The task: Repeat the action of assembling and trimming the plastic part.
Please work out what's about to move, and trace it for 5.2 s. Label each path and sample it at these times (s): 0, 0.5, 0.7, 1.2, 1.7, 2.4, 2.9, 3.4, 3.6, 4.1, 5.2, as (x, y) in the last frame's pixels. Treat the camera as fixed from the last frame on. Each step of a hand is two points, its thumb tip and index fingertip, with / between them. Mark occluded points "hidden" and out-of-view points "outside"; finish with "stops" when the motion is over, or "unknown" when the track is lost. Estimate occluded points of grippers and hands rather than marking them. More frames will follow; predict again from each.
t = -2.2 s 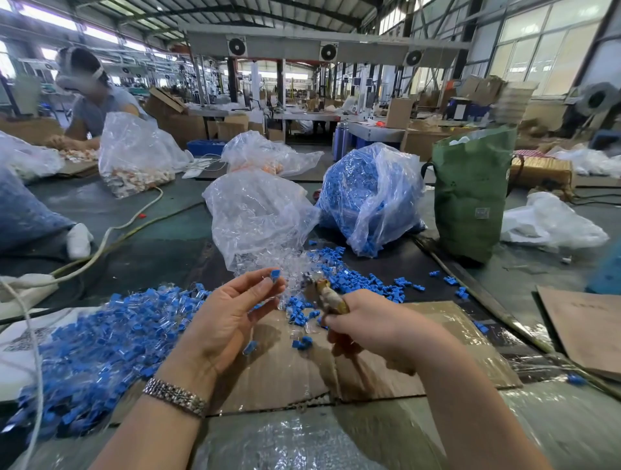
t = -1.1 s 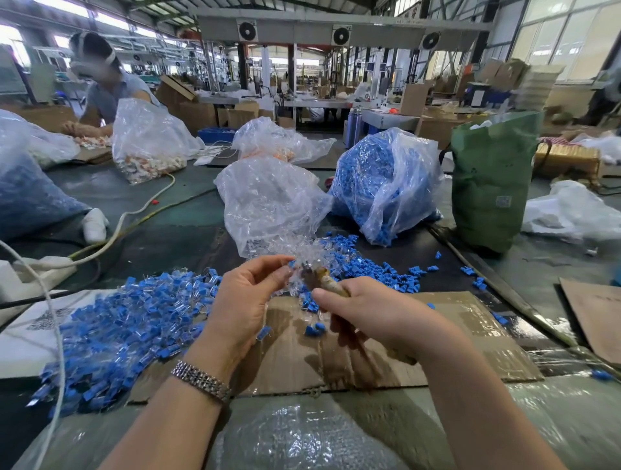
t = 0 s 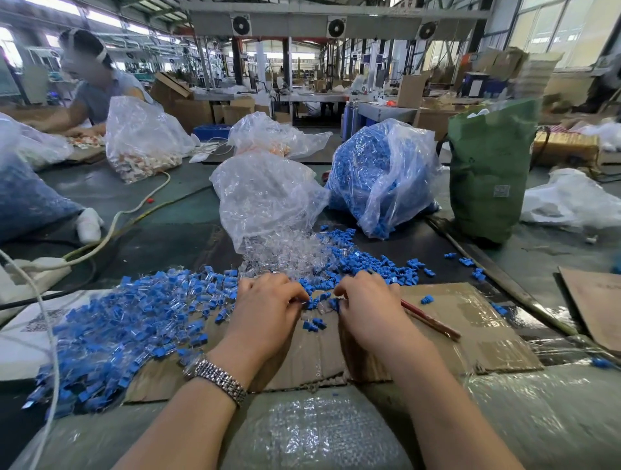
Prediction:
cutting pliers: (415, 312) (415, 312) (415, 312) (415, 312) (415, 312) (371, 290) (325, 281) (320, 284) (319, 286) (367, 283) (419, 310)
small blue and clear plastic part: hidden hidden hidden (320, 276) (314, 286) (301, 273) (292, 259) (295, 267) (293, 270) hidden hidden
left hand: (307, 295)/(311, 294) (308, 302)/(317, 297) (312, 312)/(313, 309) (307, 293)/(314, 284) (309, 293)/(317, 285) (297, 280)/(303, 264) (289, 270)/(292, 256) (293, 276)/(295, 263) (289, 278)/(295, 265) (251, 278)/(263, 263) (301, 282)/(308, 275)
right hand: (341, 294)/(333, 290) (340, 298)/(334, 287) (344, 293)/(335, 288) (327, 278)/(331, 273) (317, 287)/(323, 281) (370, 305)/(386, 297) (315, 300)/(321, 313) (299, 293)/(315, 322) (294, 294)/(314, 327) (363, 293)/(380, 296) (324, 275)/(327, 272)

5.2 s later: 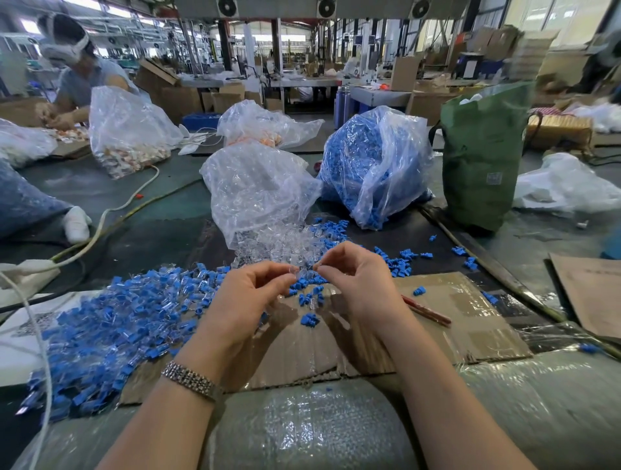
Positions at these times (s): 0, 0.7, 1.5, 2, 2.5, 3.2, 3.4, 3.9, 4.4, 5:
cutting pliers: (413, 305) (413, 305) (362, 280) (307, 280) (307, 283) (363, 279) (363, 282) (406, 297) stops
small blue and clear plastic part: (314, 268) (298, 270) (290, 262) (280, 253) (285, 260) hidden hidden hidden hidden hidden
left hand: (293, 278)/(300, 271) (294, 278)/(301, 268) (283, 273)/(288, 262) (277, 261)/(280, 249) (284, 268)/(289, 256) (251, 276)/(260, 269) (311, 293)/(317, 284) (312, 299)/(306, 292) (301, 291)/(296, 279) (305, 297)/(301, 287)
right hand: (316, 271)/(319, 267) (305, 271)/(304, 267) (370, 293)/(379, 292) (307, 299)/(310, 309) (293, 288)/(309, 313) (356, 285)/(379, 284) (353, 288)/(385, 275) (312, 285)/(324, 283) (307, 276)/(308, 276) (306, 284)/(306, 277)

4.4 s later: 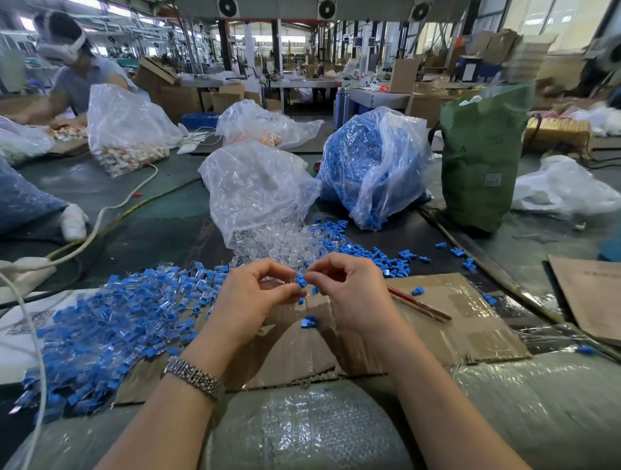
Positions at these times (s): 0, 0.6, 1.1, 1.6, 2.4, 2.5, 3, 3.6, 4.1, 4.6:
cutting pliers: (406, 298) (406, 298) (406, 298) (360, 285) (313, 282) (311, 282) (314, 282) (347, 274) (415, 308) (410, 307)
small blue and clear plastic part: (301, 279) (300, 280) (299, 283) (295, 273) (277, 254) (278, 254) (283, 259) hidden hidden hidden
left hand: (299, 291)/(295, 279) (304, 296)/(300, 286) (297, 294)/(304, 282) (291, 282)/(297, 272) (273, 268)/(277, 253) (273, 267)/(277, 252) (283, 269)/(284, 254) (232, 269)/(240, 262) (284, 280)/(297, 276) (277, 282)/(286, 287)
right hand: (305, 275)/(307, 276) (304, 284)/(304, 276) (306, 283)/(306, 277) (338, 292)/(369, 270) (306, 300)/(310, 311) (304, 298)/(309, 312) (296, 287)/(308, 313) (338, 279)/(364, 288) (338, 278)/(345, 265) (331, 289)/(324, 291)

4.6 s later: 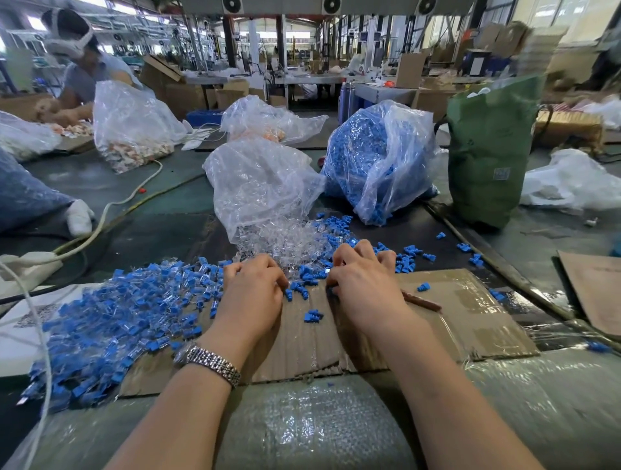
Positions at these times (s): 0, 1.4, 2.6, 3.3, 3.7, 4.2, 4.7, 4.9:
cutting pliers: (409, 298) (409, 298) (358, 288) (319, 272) (317, 277) (328, 262) (358, 279) (429, 310)
small blue and clear plastic part: hidden (303, 265) (296, 262) (282, 248) (286, 252) hidden hidden hidden
left hand: (280, 277)/(289, 282) (296, 283)/(298, 250) (296, 272)/(298, 258) (276, 259)/(280, 246) (285, 262)/(287, 251) (265, 255)/(264, 248) (278, 279)/(303, 260) (287, 279)/(302, 271)
right hand: (335, 284)/(328, 286) (308, 268)/(303, 261) (346, 301)/(378, 288) (308, 287)/(313, 302) (302, 286)/(311, 304) (309, 266)/(331, 290) (351, 284)/(376, 269) (330, 271)/(323, 266)

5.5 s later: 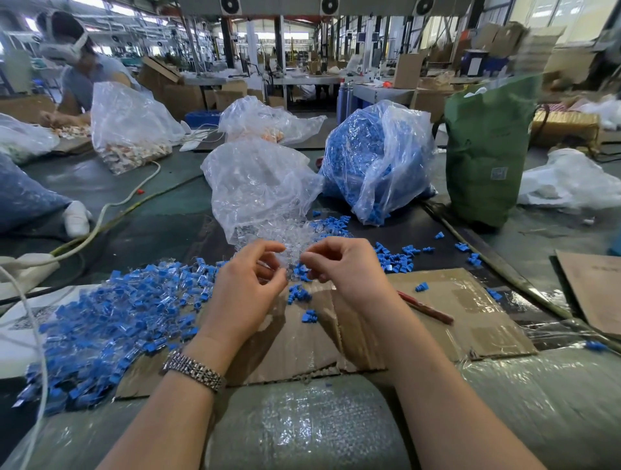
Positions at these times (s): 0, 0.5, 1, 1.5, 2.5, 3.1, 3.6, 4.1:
cutting pliers: (413, 303) (413, 303) (413, 303) (413, 303) (311, 270) (304, 270) (358, 279) (417, 300)
small blue and clear plastic part: (302, 263) (292, 266) (288, 260) (290, 258) (276, 243) (280, 250) hidden hidden
left hand: (285, 270)/(288, 251) (293, 273)/(287, 251) (285, 272)/(290, 260) (284, 268)/(291, 257) (269, 255)/(274, 245) (276, 258)/(281, 245) (252, 268)/(261, 259) (278, 275)/(282, 273)
right hand: (303, 256)/(303, 256) (296, 261)/(294, 262) (293, 258)/(293, 258) (297, 246)/(303, 244) (300, 285)/(305, 295) (281, 263)/(303, 301) (350, 287)/(371, 279) (320, 269)/(320, 264)

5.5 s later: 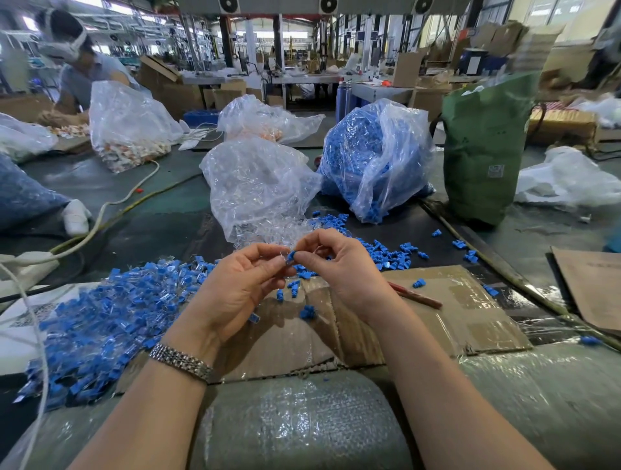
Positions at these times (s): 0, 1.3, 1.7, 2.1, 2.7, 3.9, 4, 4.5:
cutting pliers: (406, 293) (356, 275) (337, 257) (314, 269) (311, 269) (422, 300) stops
small blue and clear plastic part: (290, 257) (283, 255) (275, 243) (279, 245) (282, 252) hidden hidden hidden
left hand: (282, 264)/(288, 253) (277, 265)/(285, 253) (268, 255)/(273, 241) (274, 255)/(277, 240) (280, 259)/(284, 247) (274, 246)/(283, 242) (278, 250)/(285, 246) (282, 253)/(289, 253)
right hand: (295, 256)/(296, 253) (357, 288)/(374, 288) (330, 274)/(335, 285) (302, 287)/(306, 298) (289, 274)/(309, 303) (335, 262)/(331, 258) stops

